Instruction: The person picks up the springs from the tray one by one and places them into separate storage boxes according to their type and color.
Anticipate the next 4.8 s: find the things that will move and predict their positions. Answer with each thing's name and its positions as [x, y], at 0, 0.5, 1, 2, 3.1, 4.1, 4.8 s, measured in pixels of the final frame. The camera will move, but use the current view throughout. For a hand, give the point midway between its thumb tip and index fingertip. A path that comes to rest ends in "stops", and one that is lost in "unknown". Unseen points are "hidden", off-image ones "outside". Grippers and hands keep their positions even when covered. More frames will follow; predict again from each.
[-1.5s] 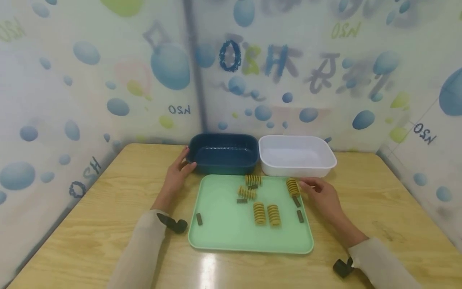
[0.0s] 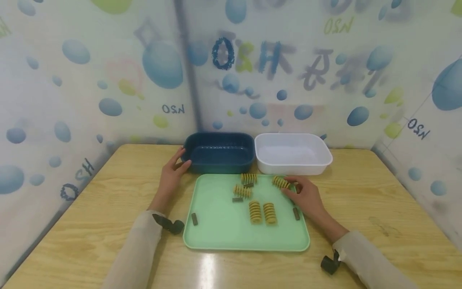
yellow coil spring: [282, 183] [281, 184] [280, 186] [272, 168] [247, 150] [222, 148] [214, 145]
right hand: [280, 184] [277, 185] [278, 186] [269, 171] [244, 152] [219, 149] [211, 147]

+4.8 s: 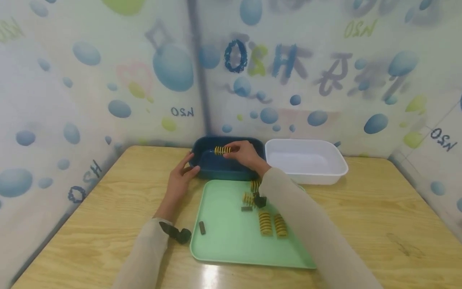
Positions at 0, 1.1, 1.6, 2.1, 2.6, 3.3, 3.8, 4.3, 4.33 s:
right hand: [220, 152] [220, 157] [219, 158] [221, 156] [222, 154] [233, 140] [245, 144] [265, 160] [267, 161]

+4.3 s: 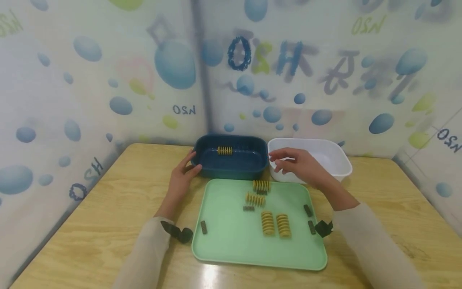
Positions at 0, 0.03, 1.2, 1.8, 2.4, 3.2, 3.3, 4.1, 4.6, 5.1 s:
right hand: [269, 160] [271, 161] [309, 196] [306, 205] [300, 209] stops

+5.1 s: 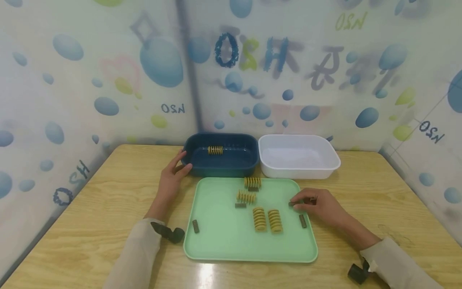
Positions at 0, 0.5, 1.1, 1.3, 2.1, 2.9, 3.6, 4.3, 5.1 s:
small dark spring: [293, 203] [293, 195] [291, 180] [290, 176] [285, 160] [276, 151] [273, 149] [272, 151] [272, 154]
right hand: [290, 204] [290, 196] [289, 182] [288, 177] [282, 163] [272, 153] [269, 150] [269, 152] [270, 157]

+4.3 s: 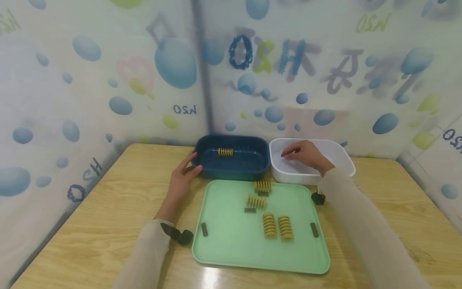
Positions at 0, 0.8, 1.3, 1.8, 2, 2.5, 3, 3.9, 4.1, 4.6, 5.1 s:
right hand: [280, 155] [281, 160] [282, 160] [282, 158] [282, 157] [286, 153] [290, 154] [290, 203] [285, 218] [283, 225] [283, 231]

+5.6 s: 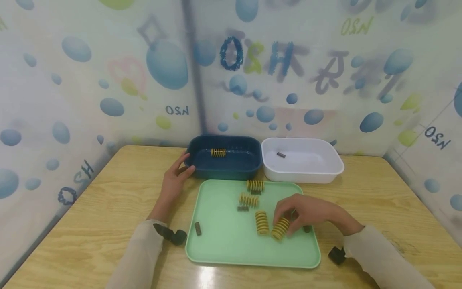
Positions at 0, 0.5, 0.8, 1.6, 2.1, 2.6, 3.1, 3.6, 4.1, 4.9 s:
yellow coil spring: [281, 228] [281, 224] [278, 213] [258, 176] [249, 162] [238, 157] [235, 156] [233, 158] stops
right hand: [277, 230] [278, 226] [275, 213] [253, 177] [242, 164] [232, 158] [230, 158] [227, 159] [226, 162] [227, 162]

